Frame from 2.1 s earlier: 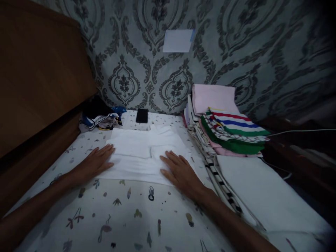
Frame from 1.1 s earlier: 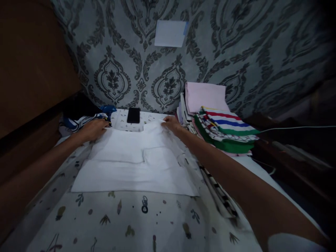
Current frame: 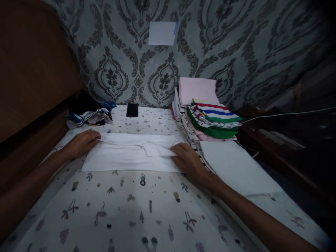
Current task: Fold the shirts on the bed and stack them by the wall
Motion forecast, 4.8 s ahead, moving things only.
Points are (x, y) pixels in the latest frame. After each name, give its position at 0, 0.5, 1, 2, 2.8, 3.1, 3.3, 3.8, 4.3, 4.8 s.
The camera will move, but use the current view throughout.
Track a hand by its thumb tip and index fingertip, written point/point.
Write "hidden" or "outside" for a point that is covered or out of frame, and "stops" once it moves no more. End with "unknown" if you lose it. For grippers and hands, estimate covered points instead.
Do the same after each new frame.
white shirt: (134, 153) (134, 153) (134, 150) (135, 153) (135, 153) (135, 153) (139, 153) (139, 153) (152, 153) (155, 151)
left hand: (99, 140)/(100, 140) (109, 142)/(110, 142) (151, 153)/(154, 157) (102, 145)/(106, 144) (120, 148)/(119, 136) (104, 138)/(104, 131) (101, 135)/(101, 134) unknown
right hand: (174, 154)/(169, 151) (171, 150)/(169, 153) (174, 136)/(173, 137) (144, 143)/(144, 136) (130, 151)/(131, 140) (130, 152)/(131, 141) (114, 155)/(117, 145) (95, 163)/(91, 161) (134, 163)/(138, 162) (135, 144)/(132, 139)

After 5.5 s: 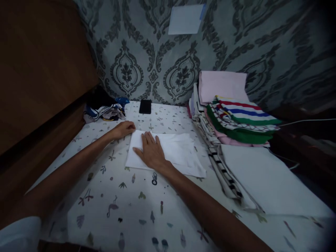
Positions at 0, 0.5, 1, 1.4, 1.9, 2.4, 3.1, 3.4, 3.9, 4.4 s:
white shirt: (166, 153) (166, 152) (166, 153) (166, 153) (167, 153) (167, 152) (184, 153) (186, 152) (181, 154) (181, 154)
left hand: (134, 129)/(134, 129) (140, 132)/(139, 129) (143, 131)/(142, 132) (135, 139)/(132, 139) (126, 165)/(124, 168) (141, 147)/(132, 145) (186, 150)/(186, 143) (192, 163)/(189, 148) (172, 133)/(167, 133) (172, 131)/(168, 132)
right hand: (134, 146)/(142, 134) (132, 147)/(143, 134) (132, 147)/(142, 134) (133, 146)/(142, 135) (132, 147)/(139, 135) (159, 131)/(153, 128) (190, 140)/(181, 135) (201, 146)/(199, 133) (182, 143)/(183, 135) (178, 144)/(181, 136)

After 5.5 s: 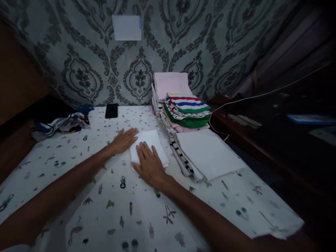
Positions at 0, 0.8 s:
left hand: (137, 138)/(139, 132) (146, 142)/(144, 130)
right hand: (131, 162)/(135, 146) (156, 142)/(162, 134)

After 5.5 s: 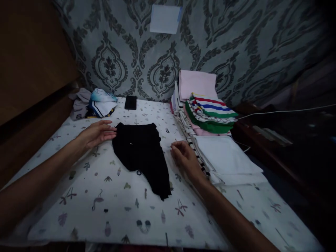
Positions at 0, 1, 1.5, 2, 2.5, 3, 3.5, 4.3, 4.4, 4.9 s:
black sleeveless shirt: (143, 153) (127, 141) (128, 142) (137, 158) (133, 146) (129, 146) (127, 163) (131, 164) stops
left hand: (114, 127)/(114, 121) (87, 127)/(81, 128) (77, 135)/(71, 138) unknown
right hand: (169, 145)/(172, 146) (152, 155)/(152, 145) (170, 160)/(164, 158) (167, 131)/(168, 127) (170, 120)/(170, 117) (167, 180)/(159, 176) (180, 203)/(172, 201) (102, 230)/(96, 202) (87, 228)/(85, 198) (76, 210)/(75, 202)

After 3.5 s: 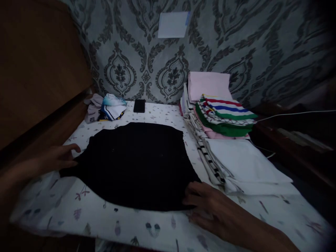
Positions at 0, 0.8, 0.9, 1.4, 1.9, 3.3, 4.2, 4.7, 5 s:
black sleeveless shirt: (136, 165) (140, 166) (141, 166) (141, 166) (141, 168) (142, 169) stops
right hand: (191, 209)/(182, 206) (113, 228)/(107, 201) (99, 224)/(97, 196) (89, 207)/(88, 200) (86, 216)/(78, 205) (53, 180)/(49, 172) (104, 188)/(99, 190) stops

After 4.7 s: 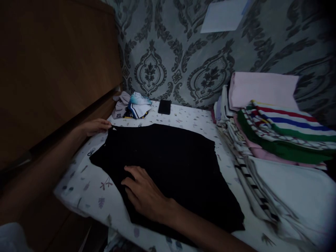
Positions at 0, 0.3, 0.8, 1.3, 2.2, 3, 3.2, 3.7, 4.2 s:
black sleeveless shirt: (167, 175) (167, 176) (167, 176) (162, 175) (157, 178) (157, 176) (159, 177) (160, 182) (153, 178)
right hand: (129, 188)/(123, 188) (129, 188)/(122, 187) (128, 187)/(122, 187) (128, 189)/(123, 186) (182, 140)/(177, 136) (206, 137)/(204, 134) (217, 140)/(211, 136) (226, 169)/(213, 168) (201, 152)/(199, 149)

